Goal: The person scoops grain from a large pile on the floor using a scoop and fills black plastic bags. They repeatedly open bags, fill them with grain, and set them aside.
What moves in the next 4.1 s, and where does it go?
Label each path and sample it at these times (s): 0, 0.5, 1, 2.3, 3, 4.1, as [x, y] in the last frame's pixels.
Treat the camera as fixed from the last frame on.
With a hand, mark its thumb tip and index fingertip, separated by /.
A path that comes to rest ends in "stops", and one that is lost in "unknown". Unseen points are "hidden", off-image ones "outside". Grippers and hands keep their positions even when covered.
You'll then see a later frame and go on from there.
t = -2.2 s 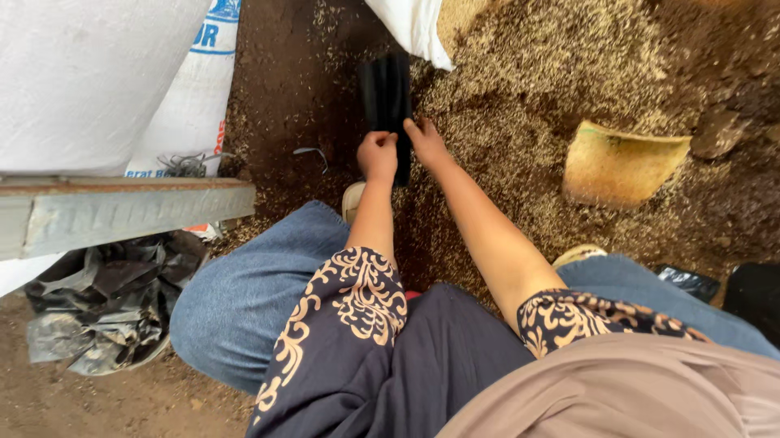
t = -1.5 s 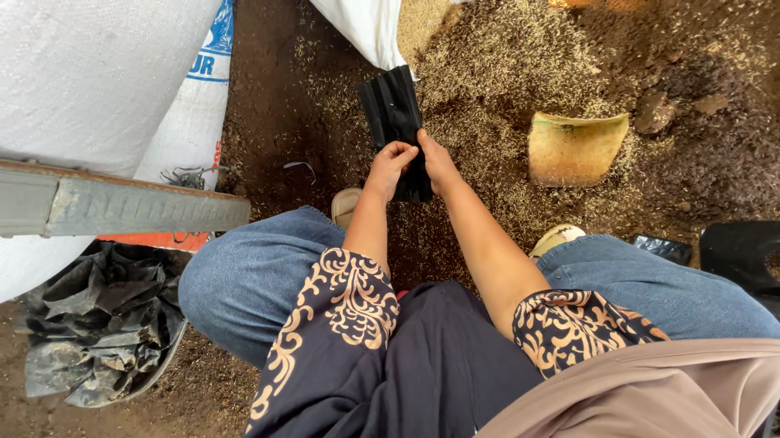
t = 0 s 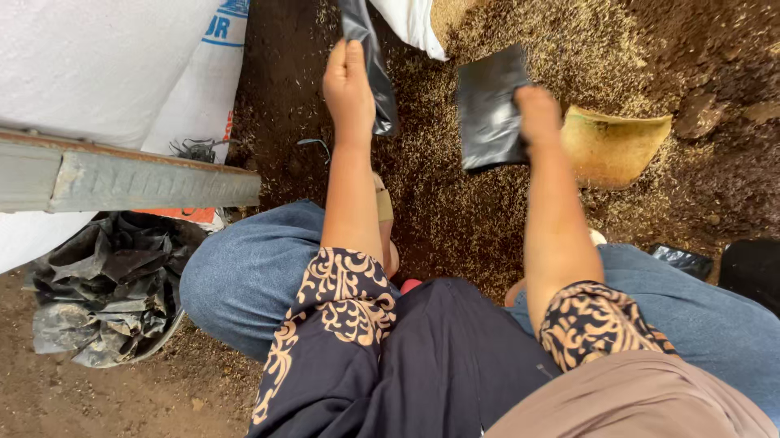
black plastic planting bag: [492, 108] [433, 47] [502, 102] [501, 114] [514, 111] [526, 138]
stack of flat black plastic bags: [369, 63] [386, 128] stops
left hand: [359, 51]/[370, 46] [430, 101]/[431, 93] [495, 106]/[500, 116] [522, 110]/[524, 108] [509, 93]/[507, 99] [493, 144]/[507, 133]
right hand: [525, 98]/[518, 108] [466, 85]/[452, 87] [510, 116]/[508, 95] [537, 104]/[529, 104] [549, 104]/[544, 103] [575, 133]/[581, 120]

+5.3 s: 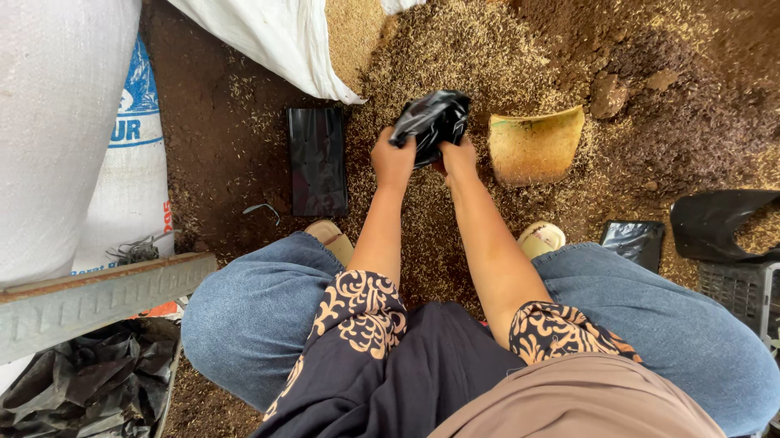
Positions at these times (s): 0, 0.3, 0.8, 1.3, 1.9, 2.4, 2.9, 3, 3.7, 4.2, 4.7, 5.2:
black plastic planting bag: [430, 125] [425, 126] [416, 129] [407, 133] [473, 127] [462, 135] [482, 117] [487, 115] [399, 123] [428, 124] [450, 131] [423, 165]
left hand: [407, 135]/[399, 132] [395, 142]/[373, 127] [384, 127]/[372, 128] [382, 130]/[376, 110] [432, 138]/[428, 140] [426, 136]/[424, 123] [430, 178]/[437, 174] [409, 154]/[414, 150] [367, 115]/[366, 98] [384, 117]/[380, 114] [410, 148]/[411, 120] [396, 143]/[398, 134]
right hand: [442, 140]/[451, 135] [461, 136]/[465, 127] [447, 145]/[456, 122] [432, 116]/[432, 131] [484, 92]/[481, 97] [461, 101]/[452, 105] [482, 96]/[471, 93] [464, 109]/[460, 102] [411, 167]/[407, 140] [473, 100]/[459, 101] [469, 110]/[449, 109] [416, 163]/[418, 147]

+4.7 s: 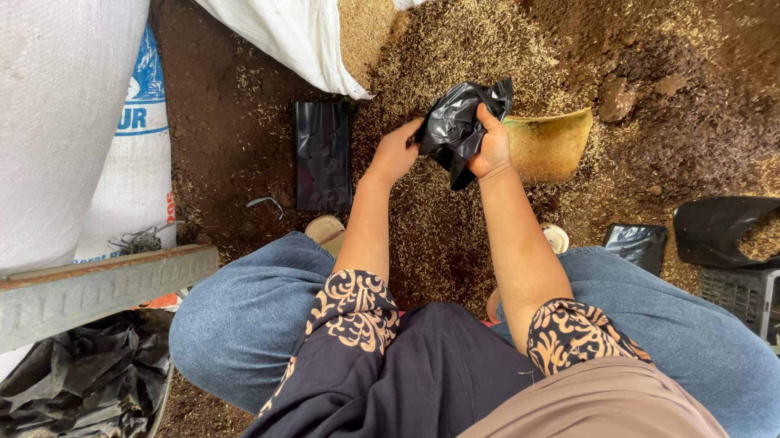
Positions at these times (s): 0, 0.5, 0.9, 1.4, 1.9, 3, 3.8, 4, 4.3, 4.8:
black plastic planting bag: [459, 128] [429, 162] [431, 149] [431, 128] [456, 115] [456, 115] [455, 106] [454, 105] [452, 119] [447, 141]
yellow plastic scoop: [547, 146] [547, 146] [538, 133] [564, 35] outside [514, 47] [541, 50] [541, 63] [498, 94] [455, 79]
left hand: [416, 144]/[418, 115] [402, 137]/[404, 128] [407, 124]/[402, 111] [411, 94]/[403, 96] [422, 76]/[383, 86] [469, 55]/[441, 57] [439, 110]/[427, 101] [437, 111]/[424, 101] [437, 132]/[423, 107] [434, 144]/[417, 110]
right hand: [478, 107]/[457, 105] [421, 159]/[423, 142] [527, 115]/[528, 97] [591, 57]/[608, 34] [583, 10]/outside [508, 87]/[532, 58] [554, 77]/[554, 77] [570, 81]/[575, 88] [524, 103]/[531, 96] [452, 112]/[498, 51]

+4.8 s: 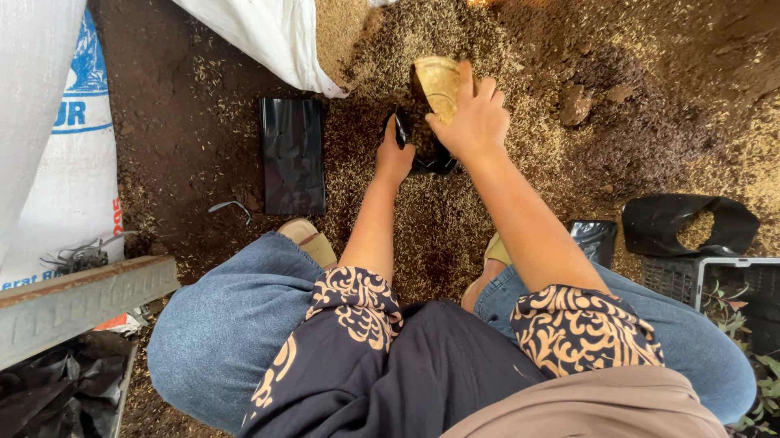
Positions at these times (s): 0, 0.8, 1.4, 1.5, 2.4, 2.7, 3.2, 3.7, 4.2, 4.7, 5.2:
yellow plastic scoop: [440, 92] [547, 68] [467, 84] [465, 89] [474, 92] [489, 87] [462, 109] [470, 96] [519, 93] stops
left hand: [409, 148]/[390, 114] [359, 134]/[332, 127] [372, 104]/[349, 103] [374, 100]/[355, 99] [423, 74]/[416, 73] [426, 120]/[397, 105] [393, 133]/[389, 133] [383, 128]/[382, 128] [390, 126]/[385, 126] [389, 132]/[370, 112] [395, 142]/[377, 128]
right hand: [430, 119]/[473, 59] [567, 78]/[596, 40] [487, 86]/[496, 57] [484, 91]/[492, 63] [489, 91]/[496, 76] [504, 88]/[509, 77] [485, 117]/[498, 91] [481, 120]/[512, 78] [455, 125]/[467, 117] [470, 126]/[473, 126] [460, 134]/[470, 130]

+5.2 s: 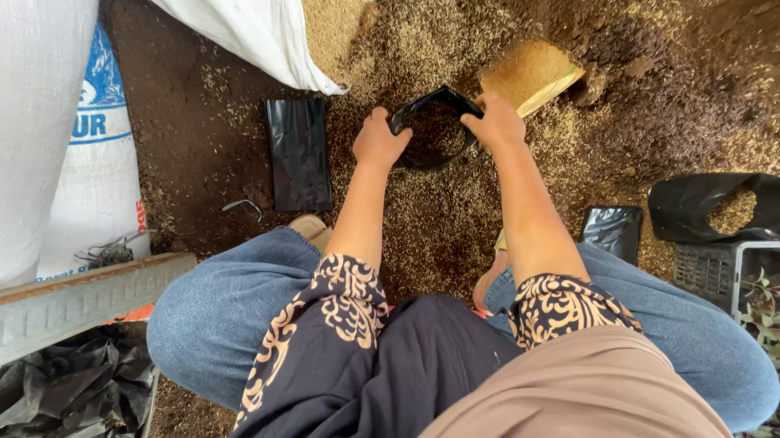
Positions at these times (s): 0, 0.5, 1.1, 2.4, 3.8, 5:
black plastic planting bag: [434, 128] [444, 120] [435, 121] [445, 112] [449, 126] [429, 126]
left hand: [403, 128]/[385, 114] [425, 130]/[423, 124] [433, 127]/[430, 125] [421, 91]/[414, 90] [440, 129]/[437, 132] [430, 152]/[435, 169]
right hand: [470, 116]/[480, 112] [442, 143]/[436, 136] [433, 134]/[431, 123] [478, 117]/[479, 121] [439, 148]/[444, 146] [445, 95]/[439, 86]

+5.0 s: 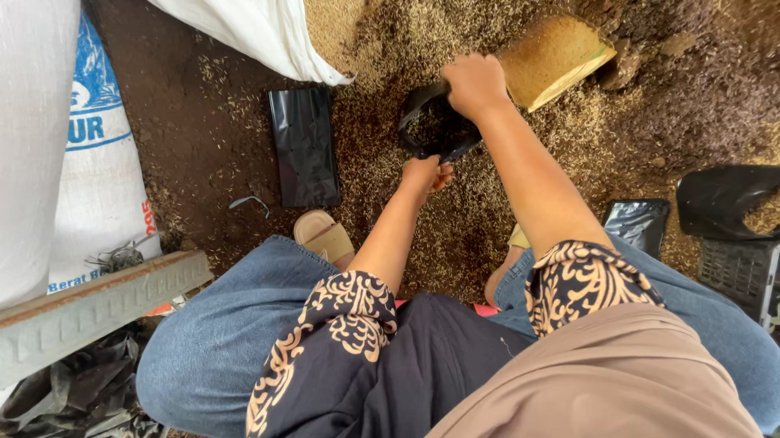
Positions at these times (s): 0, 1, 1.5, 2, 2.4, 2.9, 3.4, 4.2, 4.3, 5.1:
black plastic planting bag: [439, 124] [455, 140] [455, 140] [455, 140] [455, 140] [455, 140] [455, 140] [441, 141] [440, 142] [461, 134]
yellow plastic scoop: [553, 62] [561, 60] [553, 25] [498, 52] [486, 62] [490, 59] [507, 54] [523, 112] [519, 114] [523, 70]
left hand: [440, 150]/[445, 167] [388, 134]/[347, 138] [395, 131]/[357, 130] [411, 84]/[375, 88] [418, 75]/[383, 83] [447, 55]/[433, 51] [441, 123]/[436, 84] [436, 91]/[430, 96] [441, 93]/[435, 95] [439, 91]/[435, 84]
right hand: [456, 91]/[450, 81] [565, 62]/[608, 65] [561, 50]/[580, 25] [524, 47]/[521, 6] [498, 58]/[510, 18] [493, 59]/[507, 27] [528, 53]/[547, 38] [553, 105]/[556, 101] [539, 109]/[545, 112] [516, 86]/[571, 10]

